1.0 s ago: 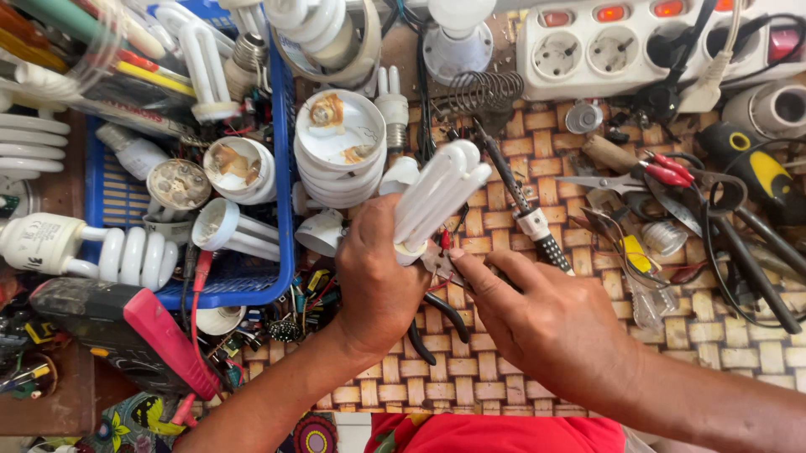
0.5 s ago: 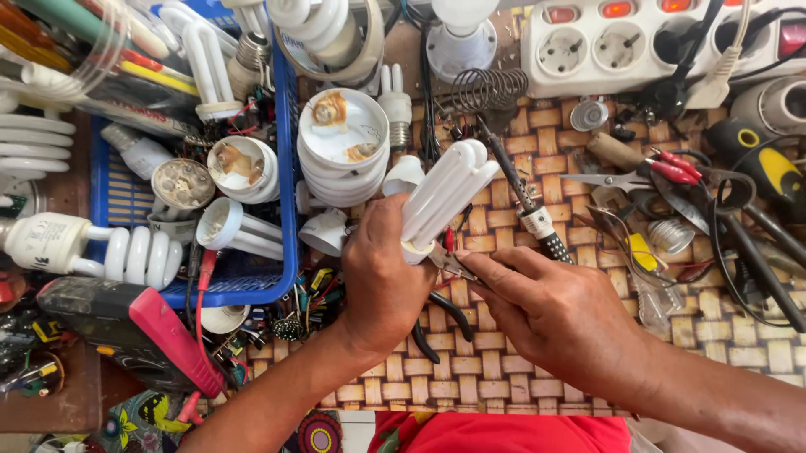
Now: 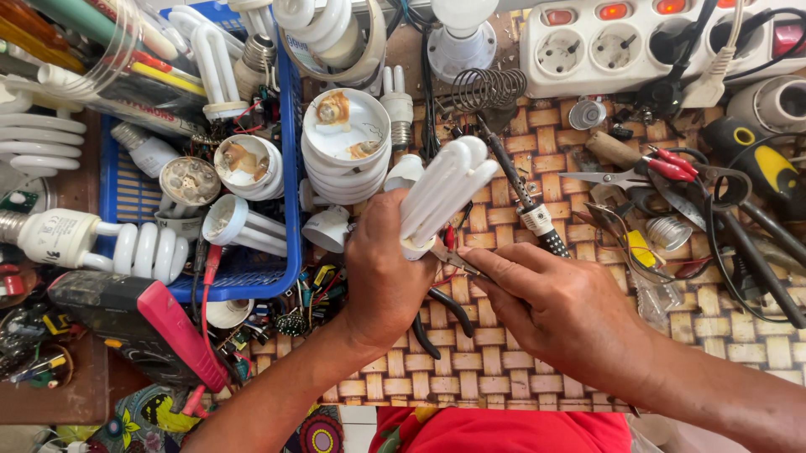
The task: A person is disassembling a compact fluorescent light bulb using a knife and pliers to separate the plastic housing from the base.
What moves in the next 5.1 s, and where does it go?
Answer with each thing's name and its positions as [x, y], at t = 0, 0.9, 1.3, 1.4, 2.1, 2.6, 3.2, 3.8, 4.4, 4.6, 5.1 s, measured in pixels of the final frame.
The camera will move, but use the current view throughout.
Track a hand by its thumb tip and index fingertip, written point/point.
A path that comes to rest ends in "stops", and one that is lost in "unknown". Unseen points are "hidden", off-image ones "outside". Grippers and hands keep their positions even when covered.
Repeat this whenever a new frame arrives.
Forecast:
white U-tube compact fluorescent bulb: [441, 199] [425, 186] [429, 189] [433, 188] [445, 203] [443, 195] [438, 190] [428, 184] [432, 194] [443, 190] [458, 191]
left hand: [427, 232]/[410, 196] [465, 246]/[429, 208] [460, 244]/[428, 205] [456, 242]/[425, 212] [438, 227]/[412, 197] [423, 222]/[404, 191] [437, 232]/[408, 192] [457, 231]/[406, 192] [443, 230]/[409, 195] [443, 228]/[408, 183] [411, 219]/[410, 183]
right hand: [486, 286]/[463, 251] [499, 280]/[481, 239] [502, 282]/[477, 243] [505, 280]/[476, 245] [486, 292]/[464, 249] [477, 283]/[455, 244] [483, 287]/[459, 242] [494, 277]/[467, 240] [490, 286]/[467, 247] stops

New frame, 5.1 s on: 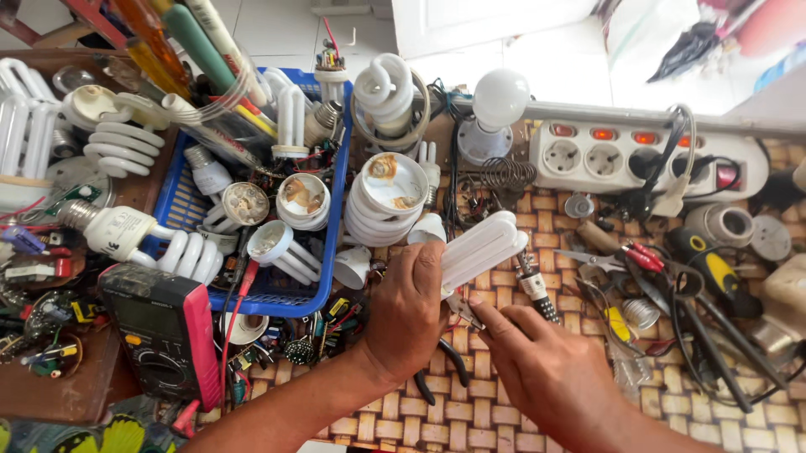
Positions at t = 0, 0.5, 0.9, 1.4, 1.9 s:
white U-tube compact fluorescent bulb: [476, 254] [472, 253] [467, 250] [458, 248] [467, 245]
metal utility knife: [467, 313] [471, 310] [477, 316] [579, 264] [568, 244]
left hand: [432, 272]/[439, 241] [433, 271]/[437, 246] [427, 268]/[434, 248] [454, 283]/[436, 246] [470, 280]/[449, 243]
right hand: [489, 345]/[472, 300] [487, 338]/[470, 300] [484, 338]/[466, 301] [593, 286]/[580, 235] [578, 265]/[582, 233]

